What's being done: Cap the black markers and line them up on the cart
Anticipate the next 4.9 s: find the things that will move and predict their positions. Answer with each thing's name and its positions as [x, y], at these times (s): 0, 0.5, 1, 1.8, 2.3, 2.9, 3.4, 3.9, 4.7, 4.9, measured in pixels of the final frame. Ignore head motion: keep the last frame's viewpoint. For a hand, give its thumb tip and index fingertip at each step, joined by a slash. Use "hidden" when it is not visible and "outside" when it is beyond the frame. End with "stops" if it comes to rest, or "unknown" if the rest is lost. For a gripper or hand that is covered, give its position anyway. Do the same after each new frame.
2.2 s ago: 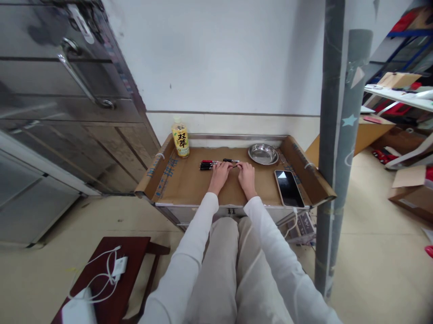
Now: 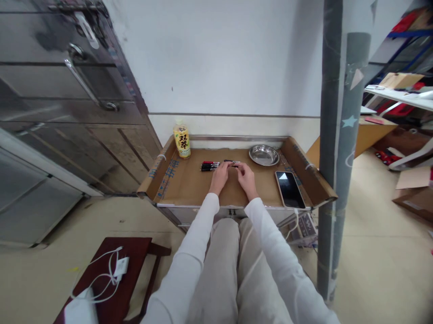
black marker: [232, 162] [232, 163] [232, 165] [231, 165] [229, 165] [210, 170] [209, 172] [210, 172] [210, 172] [220, 175]
left hand: [229, 167]/[233, 164] [229, 168]/[233, 160] [233, 171]/[234, 163] [232, 168]/[234, 164] [231, 168]/[235, 164] [216, 171]/[216, 168] [216, 174]/[217, 170] [225, 179]/[228, 179] [218, 178]/[215, 173] [224, 178]/[223, 176]
right hand: [237, 168]/[235, 165] [236, 169]/[233, 167] [238, 167]/[237, 165] [241, 166]/[239, 165] [238, 169]/[236, 163] [235, 173]/[233, 167] [234, 176]/[233, 168] stops

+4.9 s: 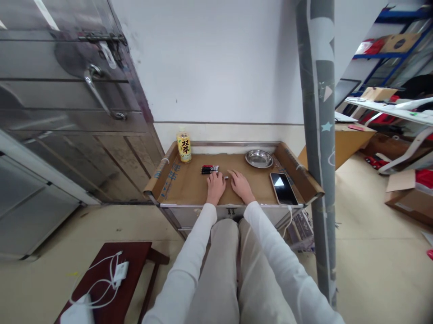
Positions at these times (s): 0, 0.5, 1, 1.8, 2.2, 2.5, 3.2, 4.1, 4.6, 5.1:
black marker: [219, 177] [227, 175] [231, 169] stops
left hand: [223, 179]/[222, 178] [228, 177]/[225, 174] [227, 171]/[229, 163] [223, 168]/[223, 165] [221, 167]/[221, 164] [220, 167]/[220, 164] [225, 172]/[228, 172] [228, 170]/[227, 170] [227, 171]/[227, 172] [217, 171]/[219, 170]
right hand: [233, 180]/[228, 172] [232, 178]/[230, 177] [236, 173]/[232, 170] [235, 172]/[232, 171] [236, 171]/[233, 171] [234, 171]/[232, 172] [235, 172]/[233, 173] [237, 172]/[236, 172] [237, 175]/[234, 172] [233, 177]/[229, 173]

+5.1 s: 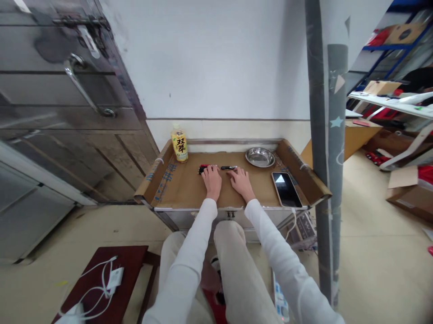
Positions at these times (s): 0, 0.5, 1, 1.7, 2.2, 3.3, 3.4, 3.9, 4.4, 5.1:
black marker: [206, 172] [214, 174] [225, 174] [230, 171] stops
left hand: [215, 171]/[217, 170] [219, 175]/[220, 172] [226, 173]/[227, 172] [226, 170]/[229, 165] [219, 167]/[220, 163] [220, 167]/[221, 167] [218, 167]/[219, 166] [221, 168]/[222, 167] [226, 173]/[228, 173] [228, 175]/[230, 175]

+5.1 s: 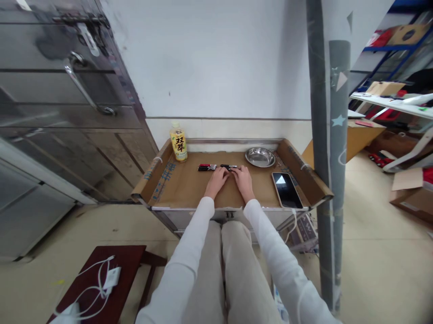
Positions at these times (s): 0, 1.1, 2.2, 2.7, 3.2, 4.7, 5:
black marker: [206, 170] [206, 170] [206, 170] [218, 168] [227, 168] stops
left hand: [227, 175]/[229, 175] [223, 171]/[223, 172] [212, 173]/[211, 167] [222, 170]/[223, 167] [227, 169]/[225, 161] [217, 165]/[219, 163] [217, 165]/[218, 163]

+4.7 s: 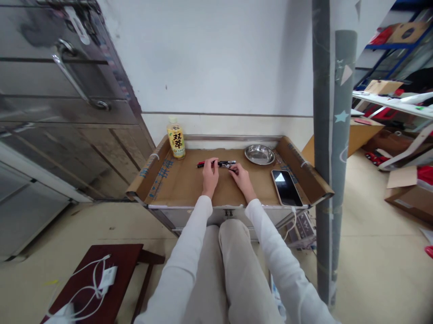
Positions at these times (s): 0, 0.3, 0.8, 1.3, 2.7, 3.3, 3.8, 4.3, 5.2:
left hand: [216, 162]/[218, 160] [216, 162]/[217, 160] [215, 161]/[216, 160] [225, 169]/[228, 168] [226, 171]/[228, 170] [224, 172]/[225, 172] [222, 170]/[223, 170] [217, 169]/[219, 168] [213, 165]/[213, 165]
right hand: [230, 170]/[230, 169] [233, 168]/[231, 168] [233, 169]/[231, 169] [234, 169]/[232, 168] [233, 172]/[229, 170] [233, 171]/[231, 170] [233, 170]/[231, 170] [235, 171]/[233, 172] [235, 171]/[231, 159]

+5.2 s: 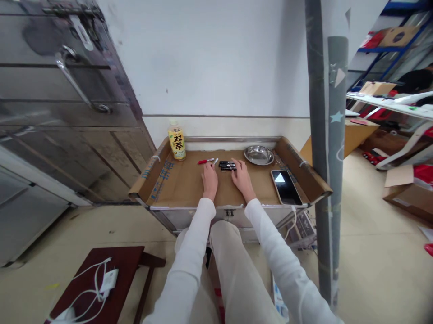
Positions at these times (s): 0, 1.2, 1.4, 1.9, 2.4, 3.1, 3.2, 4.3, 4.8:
black marker: [210, 167] [226, 166] [225, 165] [228, 167] [226, 167] [229, 171] stops
left hand: [213, 166]/[214, 166] [219, 165]/[216, 158] [216, 164]/[215, 160] [225, 167]/[228, 160] [217, 164]/[219, 157] [221, 172]/[226, 171] [222, 173]/[227, 171] [225, 174]/[228, 175] [223, 173]/[226, 174]
right hand: [235, 172]/[232, 160] [232, 169]/[228, 166] [233, 169]/[229, 166] [234, 169]/[230, 166] [233, 170]/[229, 169] [235, 168]/[235, 169] [234, 169]/[233, 170] stops

